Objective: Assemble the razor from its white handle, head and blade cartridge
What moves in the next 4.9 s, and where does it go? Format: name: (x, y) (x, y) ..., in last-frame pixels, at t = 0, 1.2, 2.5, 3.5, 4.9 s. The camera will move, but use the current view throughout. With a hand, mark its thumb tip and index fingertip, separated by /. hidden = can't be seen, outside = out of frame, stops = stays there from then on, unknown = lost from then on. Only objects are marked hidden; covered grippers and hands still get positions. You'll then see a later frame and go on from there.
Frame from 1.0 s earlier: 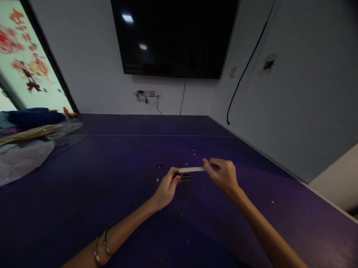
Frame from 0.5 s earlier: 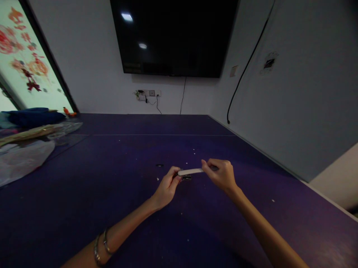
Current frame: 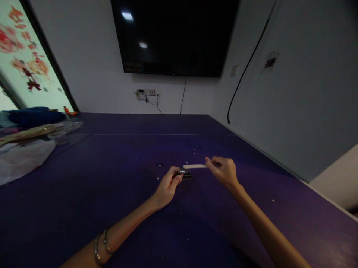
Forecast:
curved white razor handle: (201, 166) (200, 166) (186, 185) (185, 190) (195, 164)
right hand: (205, 160)/(213, 171) (204, 160)/(213, 173) (189, 199)/(184, 206) (189, 200)/(182, 206) (196, 170)/(190, 171)

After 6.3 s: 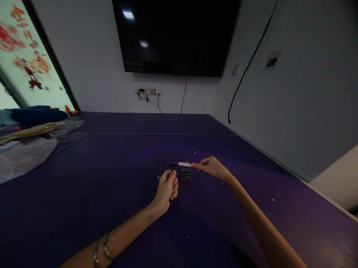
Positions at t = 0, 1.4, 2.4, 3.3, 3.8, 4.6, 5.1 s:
curved white razor handle: (192, 165) (194, 164) (187, 170) (191, 156) (188, 176) (185, 184) (181, 189)
white razor handle with black head: (172, 177) (173, 178) (174, 168) (173, 167) (174, 166) stops
left hand: (179, 170)/(175, 177) (179, 171)/(177, 177) (177, 169)/(180, 166) stops
right hand: (192, 164)/(198, 173) (195, 163)/(201, 171) (192, 167)/(196, 173) (195, 164)/(194, 167) (191, 184)/(186, 188) (185, 195)/(180, 204) (182, 197)/(177, 206)

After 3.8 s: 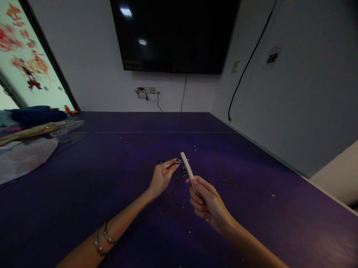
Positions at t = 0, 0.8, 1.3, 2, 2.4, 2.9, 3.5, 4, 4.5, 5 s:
curved white razor handle: (190, 173) (186, 181) (183, 186) (188, 176) (200, 149) (193, 152) (187, 181) (183, 188) stops
white razor handle with black head: (175, 164) (177, 164) (177, 165) (179, 166) (178, 178) (176, 177) (171, 170) (173, 173) stops
left hand: (178, 165)/(181, 161) (180, 166)/(181, 161) (179, 166)/(181, 162) (180, 167)/(183, 164) (182, 168)/(184, 169) (180, 166)/(181, 168) (175, 161)/(176, 162) (177, 163)/(178, 165) stops
right hand: (192, 181)/(187, 185) (187, 192)/(181, 200) (184, 194)/(178, 203) (190, 184)/(183, 187) (203, 153)/(198, 155) (194, 159)/(194, 156) (186, 177)/(189, 184) (182, 183)/(185, 187) (189, 172)/(189, 173) (190, 170)/(187, 168)

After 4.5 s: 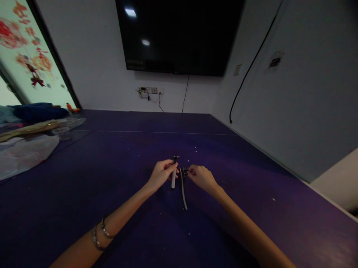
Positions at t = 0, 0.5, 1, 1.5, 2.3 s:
black blade cartridge: (186, 170) (186, 170) (186, 167) (186, 163) (181, 160)
left hand: (178, 165)/(179, 166) (178, 166)/(179, 166) (179, 166)/(180, 167) (178, 167)/(179, 167) (182, 175)/(175, 174)
right hand: (189, 173)/(189, 174) (190, 171)/(187, 169) (189, 171)/(187, 171) (190, 165)/(186, 165) (186, 163)/(184, 159)

